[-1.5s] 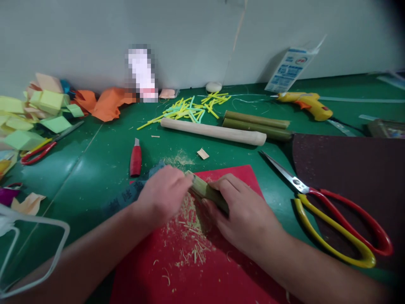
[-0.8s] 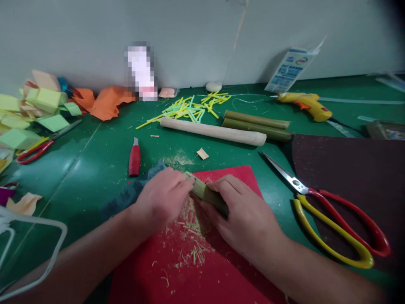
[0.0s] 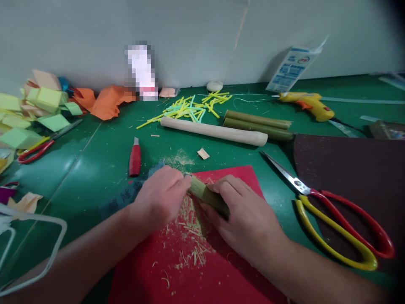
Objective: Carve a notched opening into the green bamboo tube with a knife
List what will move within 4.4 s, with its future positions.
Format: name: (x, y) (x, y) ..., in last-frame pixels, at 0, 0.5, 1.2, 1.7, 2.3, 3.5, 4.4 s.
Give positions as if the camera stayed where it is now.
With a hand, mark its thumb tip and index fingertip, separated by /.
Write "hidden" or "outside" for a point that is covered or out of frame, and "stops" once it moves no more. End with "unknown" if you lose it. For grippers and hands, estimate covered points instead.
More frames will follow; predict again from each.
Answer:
small folded piece of sandpaper: (190, 177) (193, 180) (200, 183) (194, 182) (207, 196) (191, 177) (209, 198)
left hand: (191, 190)/(194, 190) (188, 188)/(192, 185) (199, 195)/(205, 189) (188, 190)/(194, 183) (199, 200)/(204, 193) (192, 189)/(198, 184) (202, 202)/(206, 198)
right hand: (209, 201)/(212, 197) (226, 216)/(226, 205) (219, 208)/(226, 207) (215, 216)/(219, 207) (214, 210)/(221, 206) (213, 212)/(221, 209) (213, 211)/(225, 212)

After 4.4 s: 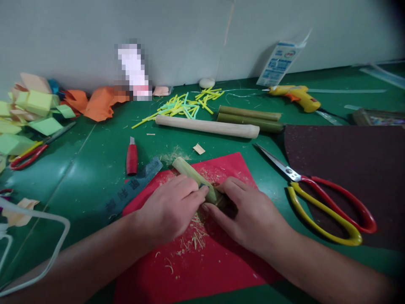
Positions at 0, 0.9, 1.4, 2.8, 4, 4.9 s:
left hand: (199, 194)/(203, 191) (190, 179)/(193, 175) (190, 181)/(194, 176) (192, 182)/(197, 179) (190, 181)/(194, 177) (188, 173)/(191, 171)

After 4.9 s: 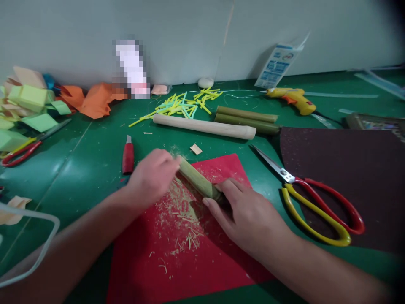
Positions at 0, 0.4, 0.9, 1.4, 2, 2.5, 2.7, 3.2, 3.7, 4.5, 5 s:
small folded piece of sandpaper: hidden (199, 184) (199, 184) (197, 183) (196, 181) (177, 160) (174, 168) (175, 172) (177, 172) (197, 176) (200, 182)
left hand: (184, 173)/(188, 171) (189, 184)/(198, 180) (188, 184)/(195, 181) (189, 183)/(195, 179) (188, 182)/(197, 176) (177, 161)/(182, 155) (174, 160)/(177, 153) (189, 174)/(187, 164) (179, 176)/(190, 168) (190, 188)/(200, 179) (190, 186)/(194, 181)

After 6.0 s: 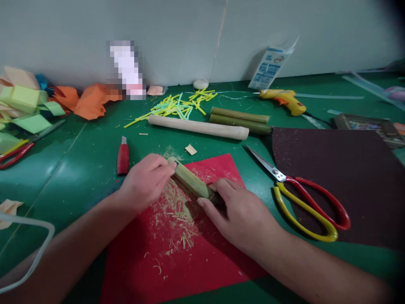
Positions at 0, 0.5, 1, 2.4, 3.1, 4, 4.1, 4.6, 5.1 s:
small folded piece of sandpaper: (175, 165) (181, 172) (178, 163) (179, 165) (184, 166) (199, 182) (189, 171) (182, 167) (195, 184)
left hand: (180, 181)/(186, 176) (179, 180)/(184, 176) (173, 171)/(178, 166) (180, 178)/(183, 173) (178, 171)/(182, 165) (188, 190)/(195, 183) (188, 189)/(194, 183) (183, 181)/(188, 175) (183, 185)/(192, 179)
right hand: (205, 199)/(211, 197) (205, 200)/(210, 197) (210, 201)/(206, 186) (207, 202)/(209, 197) (208, 203)/(208, 194) (209, 202)/(210, 196) stops

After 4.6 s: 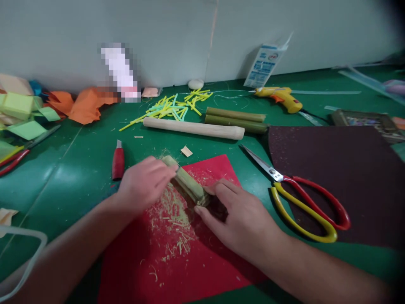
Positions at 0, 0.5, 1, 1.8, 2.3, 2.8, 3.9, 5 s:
small folded piece of sandpaper: (177, 170) (191, 187) (193, 187) (186, 180) (177, 169) (176, 166) (172, 164) (176, 167)
left hand: (178, 184)/(183, 178) (178, 189)/(187, 182) (179, 189)/(187, 182) (178, 185)/(184, 177) (176, 182)/(181, 175) (176, 181)/(181, 173) (174, 179)/(178, 172) (174, 177)/(178, 171)
right hand: (204, 206)/(207, 201) (203, 206)/(207, 201) (203, 207)/(207, 203) (203, 205)/(207, 200) (203, 206)/(207, 198) (204, 205)/(207, 199) (203, 204)/(207, 200) (204, 204)/(204, 190)

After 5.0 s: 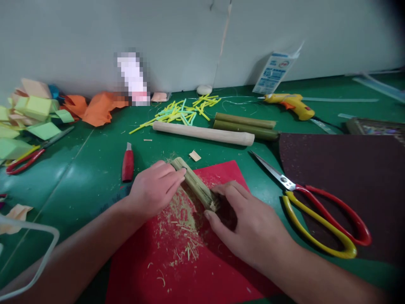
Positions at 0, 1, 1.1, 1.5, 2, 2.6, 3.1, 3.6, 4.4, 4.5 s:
small folded piece of sandpaper: (185, 171) (206, 197) (200, 186) (199, 185) (198, 191) (192, 180) (208, 194) (211, 196) (212, 199) (200, 191)
left hand: (183, 181)/(186, 174) (195, 197)/(199, 192) (194, 195)/(199, 190) (195, 195)/(198, 190) (193, 196)/(198, 192) (189, 190)/(194, 183) (205, 206)/(211, 202) (207, 204)/(213, 201) (203, 204)/(210, 200) (195, 195)/(201, 190)
right hand: (213, 210)/(212, 195) (213, 210)/(214, 203) stops

